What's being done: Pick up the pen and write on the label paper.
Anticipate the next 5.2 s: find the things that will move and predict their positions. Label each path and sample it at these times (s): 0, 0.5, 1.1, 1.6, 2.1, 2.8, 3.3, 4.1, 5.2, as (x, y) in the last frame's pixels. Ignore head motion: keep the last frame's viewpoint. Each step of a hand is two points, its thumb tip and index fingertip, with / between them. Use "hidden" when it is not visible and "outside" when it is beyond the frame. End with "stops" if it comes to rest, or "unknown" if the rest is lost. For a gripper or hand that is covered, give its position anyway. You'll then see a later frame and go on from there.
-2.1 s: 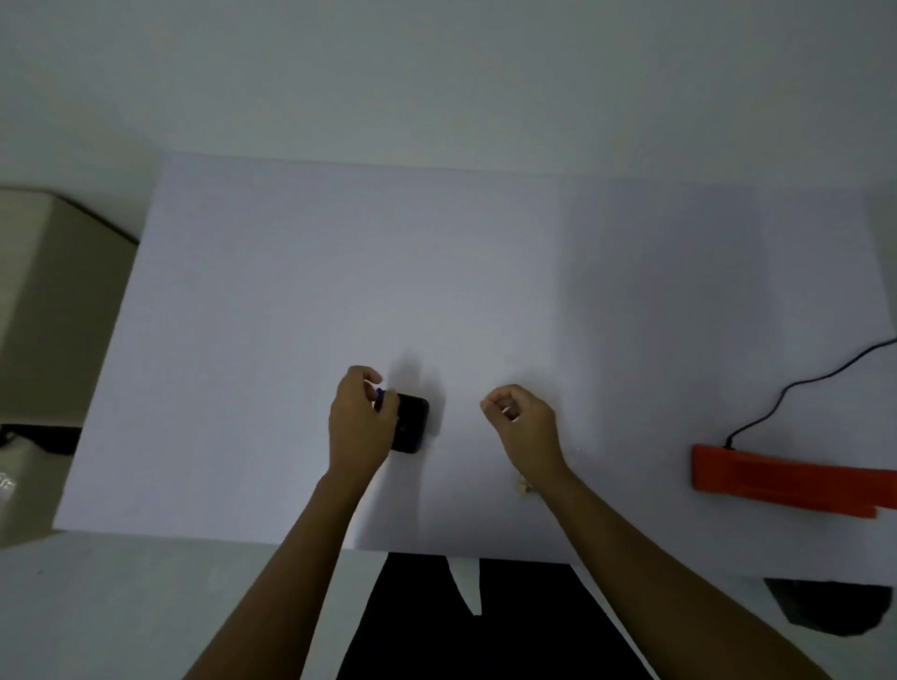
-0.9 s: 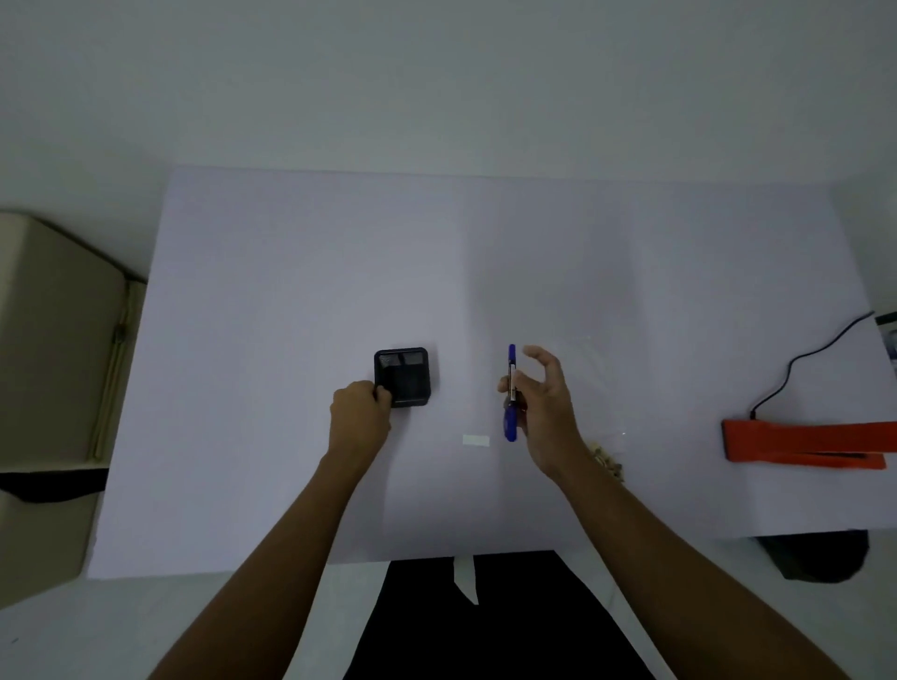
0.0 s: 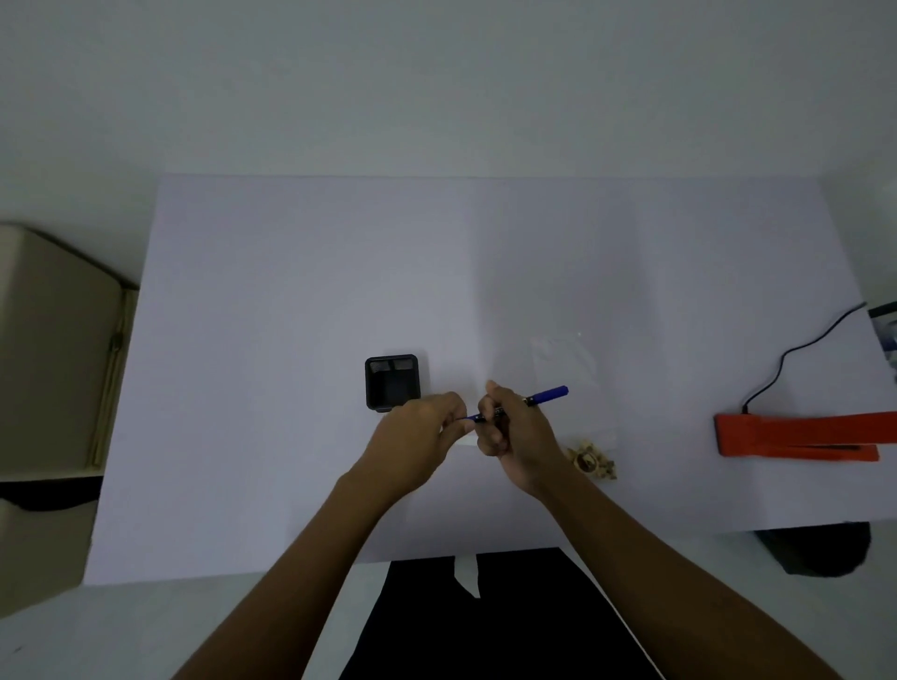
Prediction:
blue marker pen: (516, 405) (512, 414) (548, 415) (538, 432) (540, 436) (541, 439) (538, 440) (521, 438) (517, 437)
small blue pen cap: (469, 418) (483, 441) (399, 447) (412, 443) (524, 356) stops
left hand: (470, 418)/(460, 422) (474, 430)/(469, 467) (400, 446)/(398, 441) (403, 445)/(394, 438) (476, 445)/(470, 432) (488, 443)/(473, 431) (478, 446)/(471, 446) (463, 443)/(457, 433) (480, 439)/(476, 448)
right hand: (488, 385)/(485, 418) (483, 398)/(487, 428) (529, 394)/(518, 421) (520, 408)/(506, 432) (520, 420)/(508, 440) (519, 421)/(506, 440) (516, 424)/(503, 442) (505, 439)/(501, 422) (498, 437)/(496, 421)

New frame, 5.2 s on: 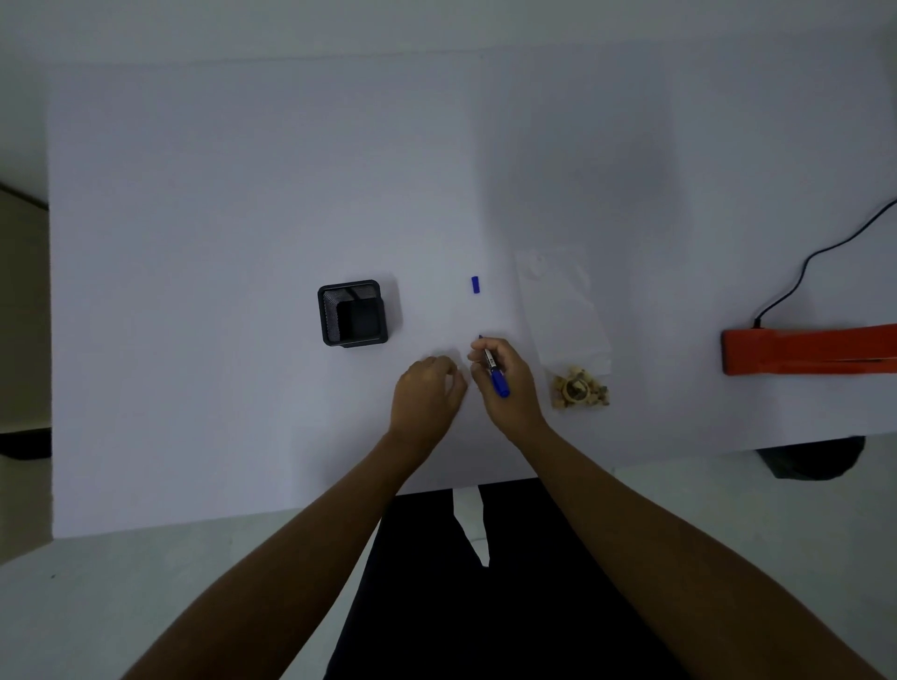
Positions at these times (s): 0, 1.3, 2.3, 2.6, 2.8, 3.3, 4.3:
blue marker pen: (495, 369) (460, 363) (462, 351) stops
left hand: (456, 372)/(453, 382) (427, 349)/(428, 373) stops
right hand: (476, 368)/(474, 352) (437, 339)/(437, 358) (441, 340)/(445, 362) stops

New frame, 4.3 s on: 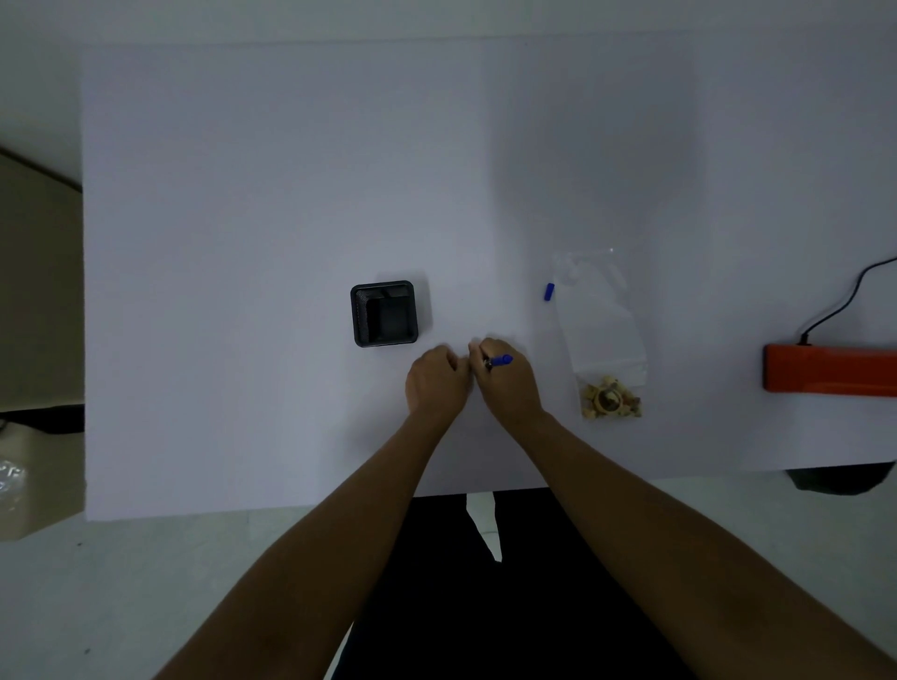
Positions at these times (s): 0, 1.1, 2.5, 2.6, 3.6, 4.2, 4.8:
blue marker pen: (495, 362) (497, 358) (508, 368) (503, 370) (684, 345) (689, 275) (585, 295)
small blue pen cap: (548, 292) (548, 292) (548, 292) (548, 292) (559, 286) (566, 269) (475, 314)
small white label: hidden hidden (467, 363) hidden hidden (487, 370) (487, 370)
left hand: (459, 355)/(456, 373) (462, 355)/(457, 372) (459, 360)/(457, 375) (458, 362)/(458, 380) (554, 288)/(545, 294) (558, 280)/(559, 268) (474, 320)/(480, 308)
right hand: (476, 347)/(481, 368) (478, 346)/(483, 369) (479, 344)/(483, 371) (471, 348)/(472, 369) (682, 306)/(638, 323) (706, 217)/(633, 247) (577, 241)/(518, 287)

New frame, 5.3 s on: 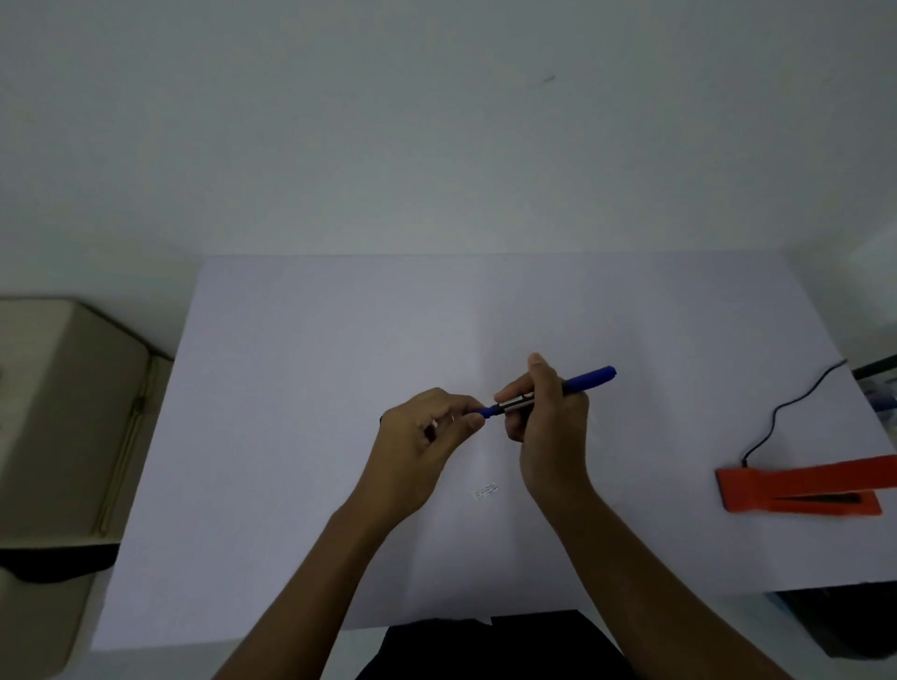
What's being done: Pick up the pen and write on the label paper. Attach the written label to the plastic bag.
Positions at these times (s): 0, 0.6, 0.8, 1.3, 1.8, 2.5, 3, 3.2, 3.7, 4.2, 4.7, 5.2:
blue marker pen: (547, 393) (512, 392) (421, 366) (392, 436) (397, 425) (396, 346) stops
small blue pen cap: (482, 412) (451, 406) (379, 379) (368, 422) (384, 411) (386, 330) stops
black mesh pen holder: (404, 437) (404, 437) (404, 437) (404, 437) (408, 428) (405, 351) stops
small white label: (485, 492) (485, 492) (485, 492) (485, 492) (485, 492) (485, 492) (485, 492) (485, 492) (489, 490) (480, 478) (456, 445) (454, 424)
left hand: (476, 411)/(483, 405) (444, 403)/(451, 402) (368, 382)/(373, 388) (379, 419)/(375, 427) (397, 414)/(385, 413) (392, 352)/(372, 339) (477, 486)/(475, 483) (484, 498)/(483, 493) (488, 502)/(484, 492) (483, 479)/(480, 473) (451, 443)/(455, 439) (444, 416)/(454, 418)
right hand: (535, 358)/(504, 397) (495, 360)/(465, 395) (490, 360)/(455, 381) (441, 427)/(438, 442) (431, 422)/(427, 427) (444, 366)/(438, 363) (516, 480)/(506, 473) (514, 491)/(503, 482) (500, 495)/(491, 492) (499, 484)/(484, 476) (469, 447)/(459, 437) (462, 423)/(456, 417)

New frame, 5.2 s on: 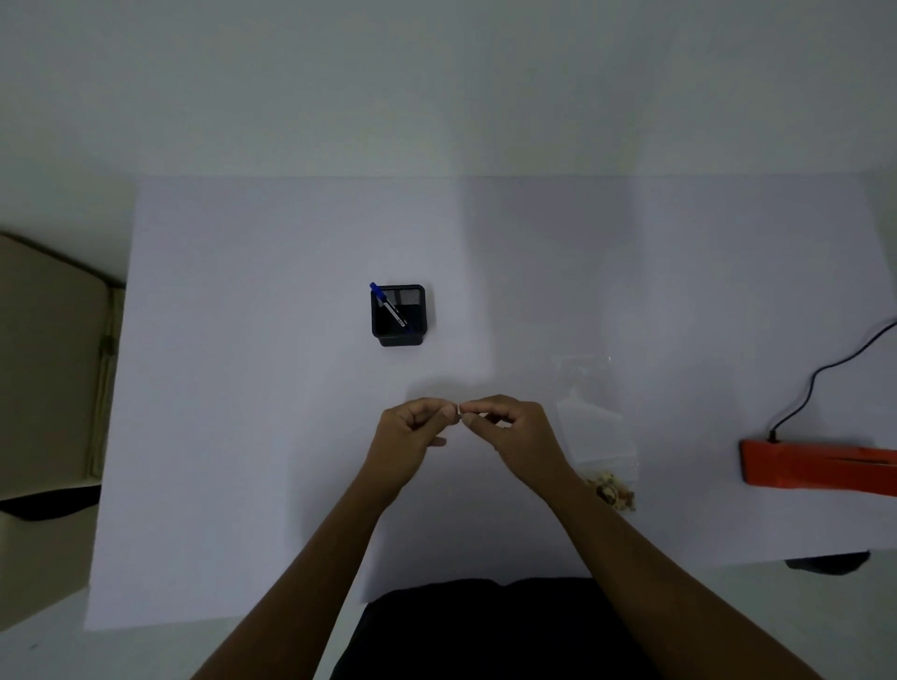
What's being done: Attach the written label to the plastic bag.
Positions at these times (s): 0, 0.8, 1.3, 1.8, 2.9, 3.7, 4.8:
small white label: (458, 411) (470, 410) (482, 420) (480, 415) (440, 440) (579, 441) (600, 408)
white label backing paper: hidden hidden hidden hidden (407, 455) hidden (438, 438)
left hand: (448, 407)/(459, 407) (457, 406)/(473, 406) (472, 422)/(484, 423) (468, 415)/(479, 415) (394, 470)/(404, 484) (543, 455)/(536, 455) (594, 407)/(594, 417)
right hand: (469, 415)/(462, 407) (487, 425)/(480, 407) (493, 440)/(486, 413) (495, 439)/(484, 412) (457, 449)/(454, 456) (578, 450)/(572, 443) (605, 407)/(605, 413)

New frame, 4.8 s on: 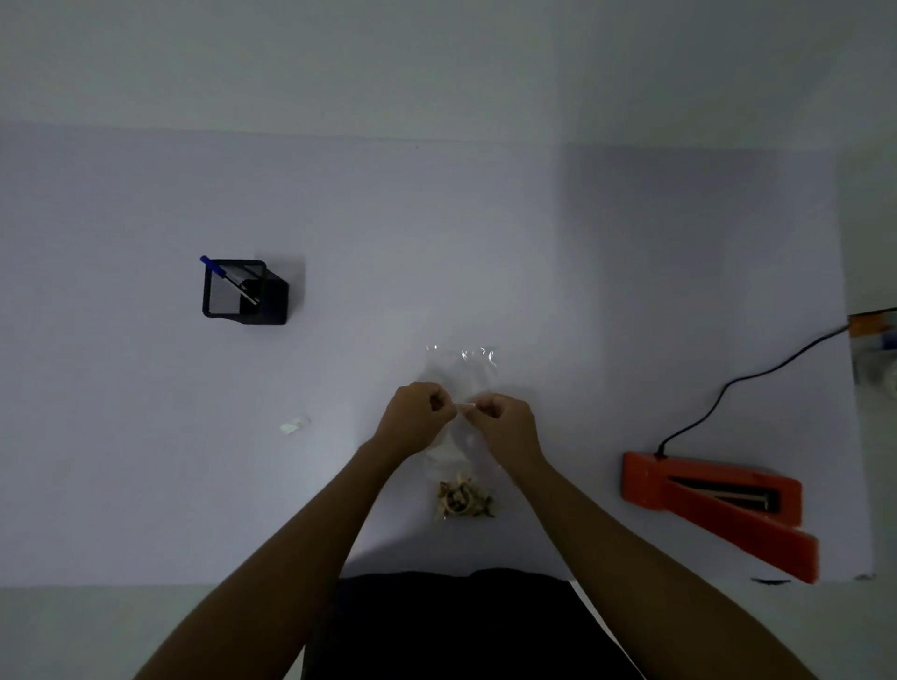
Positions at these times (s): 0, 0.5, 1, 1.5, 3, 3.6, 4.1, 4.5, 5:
small white label: (460, 408) (459, 413) (461, 413) (461, 415) (466, 416) (448, 320) (437, 291) stops
clear plastic bag with tan pieces: (462, 435) (462, 435) (462, 435) (462, 435) (465, 439) (446, 339) (440, 316) stops
left hand: (450, 406)/(446, 417) (449, 411)/(443, 420) (459, 409)/(438, 416) (450, 408)/(434, 414) (436, 458)/(418, 472) (419, 379)/(415, 387) (422, 378)/(404, 360) (542, 478)/(532, 438) (728, 569)/(718, 497)
right hand: (466, 407)/(467, 413) (464, 413)/(471, 421) (461, 409)/(482, 419) (474, 413)/(491, 419) (505, 458)/(512, 483) (471, 370)/(473, 361) (465, 368)/(476, 341) (618, 494)/(616, 473) (842, 560)/(847, 542)

